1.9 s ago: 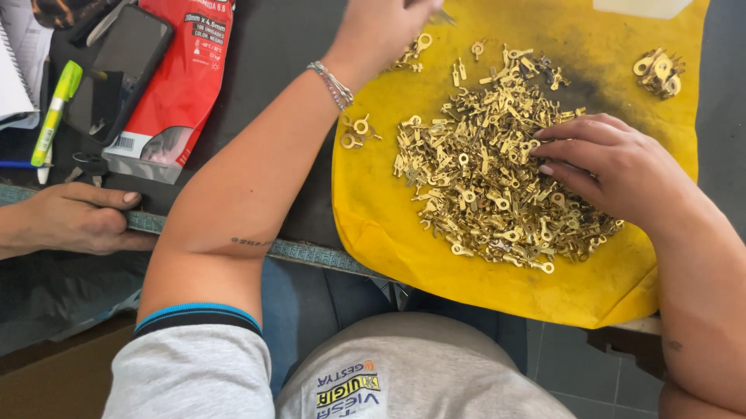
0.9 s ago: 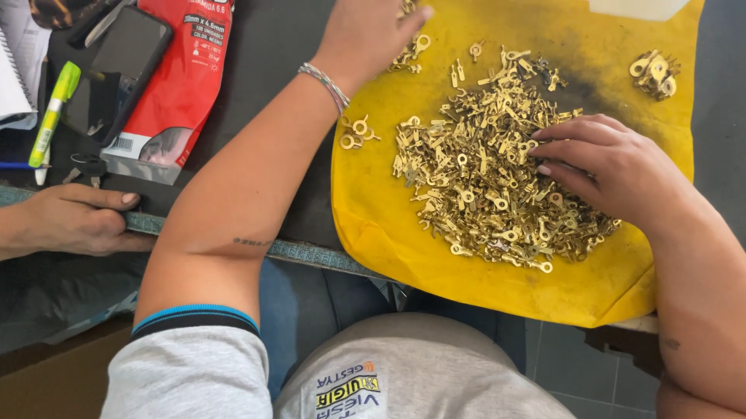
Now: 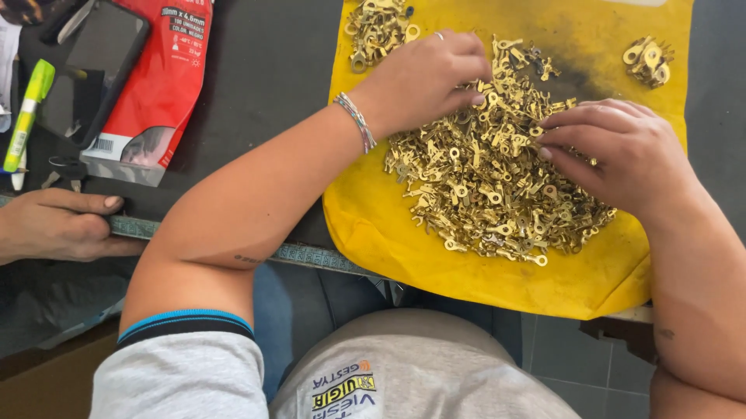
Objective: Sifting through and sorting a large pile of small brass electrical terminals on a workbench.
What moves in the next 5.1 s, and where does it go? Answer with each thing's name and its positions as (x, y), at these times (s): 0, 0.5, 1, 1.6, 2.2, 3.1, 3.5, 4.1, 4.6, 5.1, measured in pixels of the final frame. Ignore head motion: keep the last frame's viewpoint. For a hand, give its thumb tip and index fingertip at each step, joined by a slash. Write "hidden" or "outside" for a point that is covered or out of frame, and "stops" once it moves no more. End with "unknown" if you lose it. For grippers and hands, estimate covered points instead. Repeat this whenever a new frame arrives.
brass ring terminal: hidden hidden hidden (473, 82) (362, 91) hidden hidden hidden hidden (341, 112)
left hand: (480, 97)/(480, 86) (461, 90)/(478, 98) (462, 79)/(492, 74) (447, 76)/(453, 87) (356, 127)/(357, 109) (398, 130)/(418, 107) (383, 112)/(412, 110) (391, 133)/(416, 111) (397, 96)/(416, 110) (411, 96)/(428, 89)

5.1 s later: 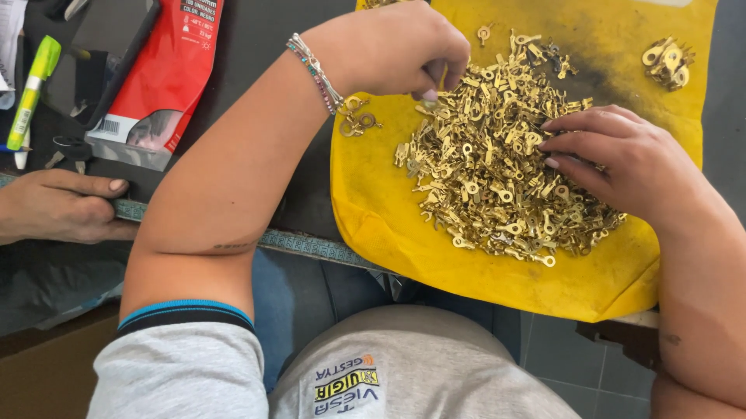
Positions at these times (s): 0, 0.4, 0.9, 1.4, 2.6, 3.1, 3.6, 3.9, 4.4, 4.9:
brass ring terminal: hidden hidden (534, 140) (544, 139) (571, 137) (362, 118) (363, 123) hidden hidden hidden
left hand: (426, 90)/(443, 84) (441, 85)/(446, 96) (501, 97)/(526, 90) (525, 128)/(552, 122) (566, 147)/(568, 139) (361, 127)/(357, 106) (365, 135)/(367, 111) (414, 143)/(422, 105) (432, 131)/(441, 114) (449, 126)/(446, 124)
right hand: (554, 165)/(547, 149) (554, 165)/(547, 148) (537, 160)/(543, 136) (542, 148)/(553, 143) (560, 141)/(571, 150) (535, 156)/(546, 155) (544, 151)/(554, 149) (547, 151)/(552, 146) (545, 161)/(554, 154) (546, 162)/(554, 155)

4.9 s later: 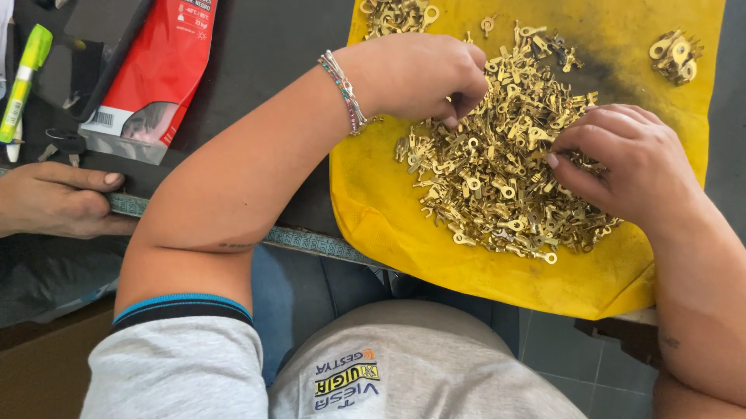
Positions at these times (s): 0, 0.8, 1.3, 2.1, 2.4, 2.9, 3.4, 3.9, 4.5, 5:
brass ring terminal: (457, 114) (360, 116) hidden hidden hidden hidden hidden hidden hidden hidden
left hand: (450, 121)/(448, 119) (358, 120)/(358, 98) (436, 139)/(442, 119) (421, 153)/(460, 121) (444, 127)/(465, 107) (440, 120)/(460, 110) (446, 161)/(460, 123) (452, 122)/(462, 120) (472, 115)/(459, 112) (460, 174)/(461, 145)
right hand: (549, 158)/(557, 151) (546, 159)/(556, 152) (545, 160)/(555, 151) (562, 154)/(570, 150) (557, 157)/(563, 158) (549, 165)/(558, 161) (549, 164)/(555, 160) (552, 163)/(554, 157) (546, 177)/(553, 171) (571, 144)/(574, 143)

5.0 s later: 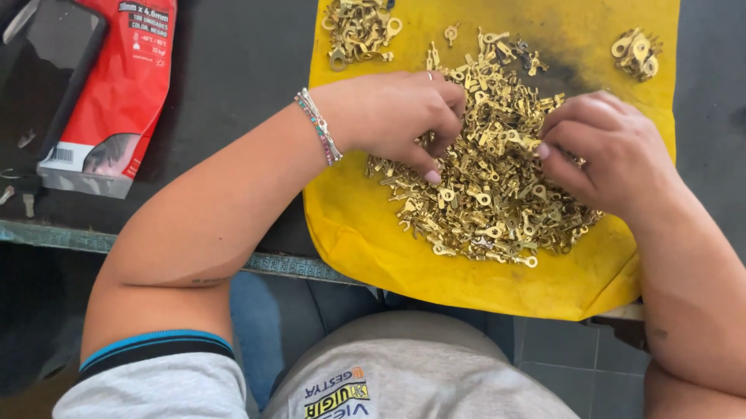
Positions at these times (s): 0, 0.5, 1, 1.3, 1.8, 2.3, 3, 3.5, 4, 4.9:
brass ring terminal: hidden hidden hidden hidden hidden hidden hidden hidden (518, 141) (331, 120)
left hand: (434, 184)/(432, 155) (422, 172)/(432, 155) (469, 140)/(472, 124) (470, 154)/(479, 139) (476, 128)/(467, 123) (485, 203)/(533, 155) (508, 168)/(527, 128) (509, 152)/(516, 136) (514, 135)/(514, 132) (324, 124)/(346, 109)
right hand: (540, 147)/(543, 146) (530, 162)/(541, 158) (512, 189)/(517, 184) (527, 170)/(536, 166) (544, 145)/(554, 147) (573, 120)/(574, 122) (563, 134)/(570, 132) (539, 146)/(546, 142) (556, 134)/(564, 135) (553, 142)/(557, 144)

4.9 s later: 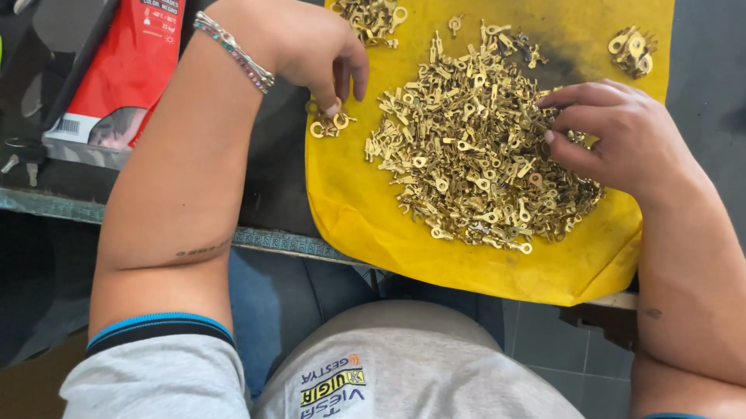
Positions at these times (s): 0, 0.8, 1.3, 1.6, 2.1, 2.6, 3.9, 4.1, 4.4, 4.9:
left hand: (330, 109)/(352, 96) (531, 145)/(512, 131) (514, 138)/(510, 140) (510, 211)/(549, 161) (489, 177)/(494, 151) (500, 179)/(504, 147) (501, 167)/(522, 115) (499, 169)/(529, 130) (502, 166)/(518, 111) (503, 162)/(518, 99)
right hand: (551, 134)/(555, 136) (541, 146)/(543, 144) (537, 154)/(540, 140) (576, 123)/(593, 128) (549, 150)/(562, 151) (557, 132)/(573, 131) (569, 150)/(563, 140) (575, 155)/(567, 151) (547, 155)/(533, 135) (539, 152)/(528, 118)

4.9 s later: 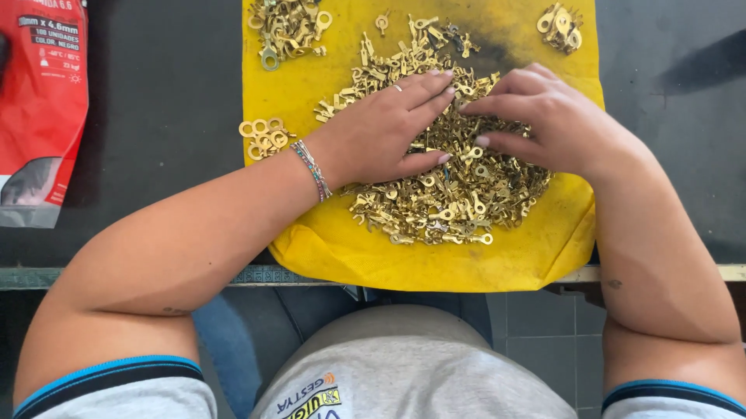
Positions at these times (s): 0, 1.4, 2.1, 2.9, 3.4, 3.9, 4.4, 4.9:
left hand: (449, 159)/(455, 92) (422, 127)/(414, 111) (433, 220)/(466, 124) (413, 172)/(452, 93) (444, 233)/(493, 169) (454, 218)/(472, 170) (453, 210)/(465, 189) (453, 207)/(462, 192)
right hand: (484, 142)/(468, 109) (474, 142)/(472, 129) (474, 161)/(475, 139) (485, 161)/(488, 133) (476, 180)/(477, 103) (514, 130)/(520, 77) (525, 116)/(521, 85) (516, 119)/(514, 102)

